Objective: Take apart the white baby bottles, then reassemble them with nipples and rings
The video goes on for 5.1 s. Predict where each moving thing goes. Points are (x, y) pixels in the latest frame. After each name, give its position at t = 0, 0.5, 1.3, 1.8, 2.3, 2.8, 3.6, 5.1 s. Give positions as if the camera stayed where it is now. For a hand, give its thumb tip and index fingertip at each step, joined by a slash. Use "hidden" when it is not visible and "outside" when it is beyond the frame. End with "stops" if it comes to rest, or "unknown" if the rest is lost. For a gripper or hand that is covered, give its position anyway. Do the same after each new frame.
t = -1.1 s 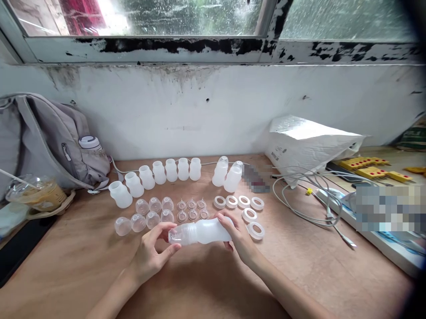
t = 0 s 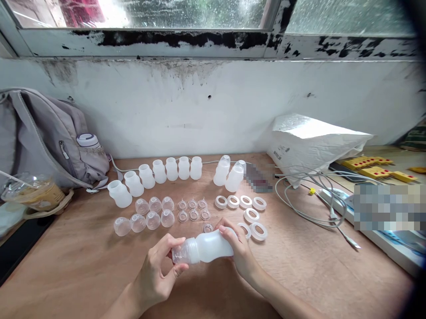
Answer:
white baby bottle with nipple and ring: (209, 246) (209, 245) (195, 246) (190, 245) (188, 219) (206, 171) stops
clear domed bottle cap: (180, 253) (180, 251) (207, 217) (213, 222) (207, 202) (209, 159) stops
white screw ring: (244, 231) (244, 231) (244, 231) (244, 231) (244, 231) (244, 231) (244, 231) (227, 232)
left hand: (183, 263)/(186, 243) (183, 260)/(185, 241) (191, 250)/(187, 236) (189, 258)/(186, 238) (176, 243)/(169, 217) (174, 240)/(175, 233) (177, 243)/(179, 237) (183, 248)/(189, 247)
right hand: (219, 225)/(224, 238) (219, 226)/(222, 238) (194, 257)/(190, 237) (206, 228)/(203, 212) (205, 203)/(203, 194) (206, 162)/(207, 155) (210, 160)/(211, 151) (229, 233)/(223, 225)

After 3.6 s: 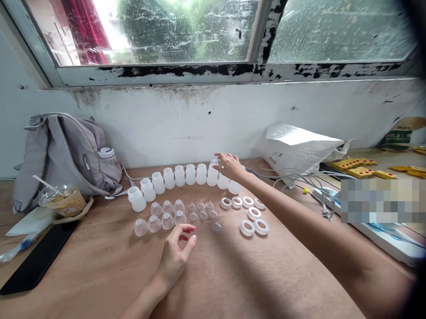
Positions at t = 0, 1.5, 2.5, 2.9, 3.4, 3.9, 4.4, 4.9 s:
clear silicone nipple: (216, 227) (216, 227) (213, 239) (209, 244) (207, 248) (209, 253) (209, 245) (212, 249)
white screw ring: (247, 228) (235, 229) (213, 237) (209, 244) (207, 248) (209, 255) (209, 245) (212, 248)
left hand: (194, 236)/(195, 232) (197, 242)/(203, 242) (202, 250)/(204, 231) (204, 243)/(207, 241) (207, 243)/(206, 246) (207, 248)/(205, 254) (209, 248)/(208, 243) (212, 258)/(213, 251)
right hand: (215, 167)/(215, 158) (236, 229)/(230, 222) (218, 233)/(217, 237) (215, 232)/(210, 235) (208, 243)/(208, 246) (207, 245)/(211, 251) (209, 243)/(212, 243) (215, 250)/(217, 246)

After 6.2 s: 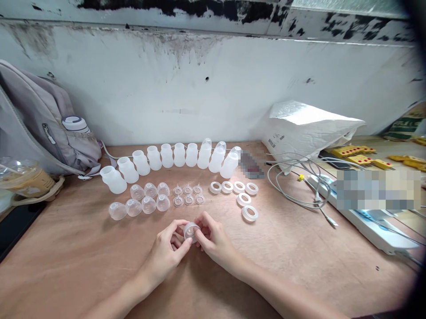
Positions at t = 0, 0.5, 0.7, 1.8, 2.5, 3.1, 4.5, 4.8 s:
clear silicone nipple: (191, 233) (185, 231) (185, 231) (174, 221) (172, 217) (166, 223) (171, 225) (169, 220)
white screw ring: (192, 232) (188, 233) (190, 233) (179, 222) (176, 216) (175, 224) (179, 228) (176, 222)
white baby bottle body: (192, 155) (192, 155) (192, 155) (199, 177) (199, 219) (193, 226) (200, 237) (195, 228)
left hand: (191, 238)/(191, 227) (187, 226)/(188, 221) (185, 228)/(187, 225) (172, 217)/(178, 216) (170, 212)/(175, 217) (175, 218)/(170, 225) (181, 238)/(182, 218) (179, 225)/(178, 214)
right hand: (195, 229)/(196, 230) (195, 231)/(191, 229) (203, 223)/(193, 217) (208, 178)/(212, 180) (195, 230)/(197, 209) (194, 233)/(188, 215) (191, 242)/(185, 225) (189, 238)/(186, 213)

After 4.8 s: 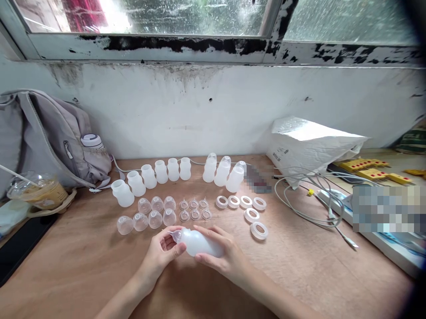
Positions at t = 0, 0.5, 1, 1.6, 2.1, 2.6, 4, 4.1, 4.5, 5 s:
clear silicone nipple: (176, 236) (175, 238) (172, 237) (184, 209) (191, 200) (186, 223) (179, 256) (179, 258) (170, 229) (179, 215)
white screw ring: (184, 238) (183, 240) (180, 240) (191, 216) (197, 206) (195, 224) (193, 253) (192, 256) (181, 233) (182, 226)
white baby bottle body: (203, 245) (206, 252) (200, 250) (209, 234) (213, 222) (215, 226) (218, 252) (218, 254) (203, 243) (189, 243)
clear domed bottle cap: (169, 217) (169, 217) (169, 217) (169, 217) (170, 227) (168, 224) (180, 255) (180, 258) (171, 230) (179, 214)
left hand: (187, 242)/(186, 229) (184, 245)/(184, 231) (183, 240)/(184, 233) (176, 235)/(178, 219) (171, 229)/(173, 217) (164, 221)/(167, 215) (194, 268)/(189, 245) (194, 272)/(190, 246) (181, 236)/(176, 218) (186, 246)/(184, 227)
right hand: (196, 257)/(193, 229) (200, 245)/(201, 245) (195, 256)/(197, 241) (209, 226)/(204, 229) (215, 221)/(214, 215) (220, 217)/(219, 217) (221, 243)/(218, 240) (221, 244)/(218, 241) (207, 242)/(204, 235) (190, 257)/(188, 238)

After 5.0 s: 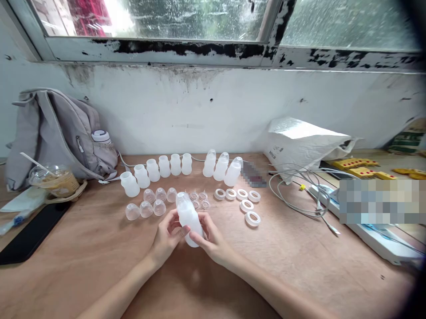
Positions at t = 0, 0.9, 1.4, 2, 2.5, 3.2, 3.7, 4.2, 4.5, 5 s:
white screw ring: (185, 210) (201, 170) hidden hidden hidden hidden hidden hidden (199, 156) (199, 156)
white baby bottle body: (191, 226) (192, 181) (197, 165) stops
clear domed bottle cap: (182, 201) (204, 164) (200, 153) stops
clear silicone nipple: (206, 205) (206, 205) (206, 205) (206, 205) (206, 205) (206, 205) (206, 205) (206, 205) (206, 205) (197, 221)
left hand: (189, 226)/(186, 211) (170, 211)/(170, 199) (175, 215)/(178, 209) (174, 216)/(180, 212) (176, 219)/(183, 214) (177, 220)/(183, 215) (177, 221)/(184, 216) (178, 220)/(184, 216) (181, 226)/(189, 222) (189, 231)/(192, 218)
right hand: (192, 234)/(190, 221) (201, 171)/(201, 165) (200, 157)/(200, 151) (199, 155)/(197, 148) (200, 154)/(198, 147) (199, 154)/(199, 148) (198, 154)/(198, 148) (199, 157)/(198, 148) (208, 195)/(206, 192) (202, 221)/(200, 218)

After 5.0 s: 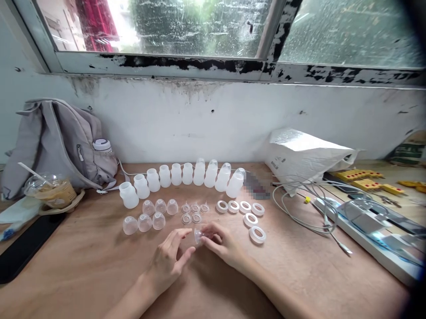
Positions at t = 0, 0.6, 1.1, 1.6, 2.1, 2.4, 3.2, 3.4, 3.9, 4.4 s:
clear silicone nipple: (198, 237) (193, 243) (186, 236) (192, 241) (194, 239) (198, 236) (194, 250) (195, 253) (194, 254) (198, 251)
white screw ring: (222, 206) (222, 206) (203, 228) (192, 240) (194, 239) (198, 236) (194, 250) (195, 253) (194, 254) (198, 250)
left hand: (189, 249)/(193, 234) (190, 249)/(195, 237) (188, 235)/(189, 227) (186, 234)/(194, 229) (185, 238)/(194, 231) (188, 237)/(192, 236) (194, 244)/(195, 246) (195, 246)/(195, 250) (194, 247)/(194, 252) (197, 259)/(203, 248)
right hand: (203, 237)/(201, 234) (224, 215)/(221, 207) (207, 237)/(207, 227) (199, 250)/(194, 237) (199, 248)/(195, 235) (202, 238)/(201, 224) (196, 243)/(193, 242) (195, 245)/(193, 246) (194, 247)/(195, 249) (202, 252)/(205, 249)

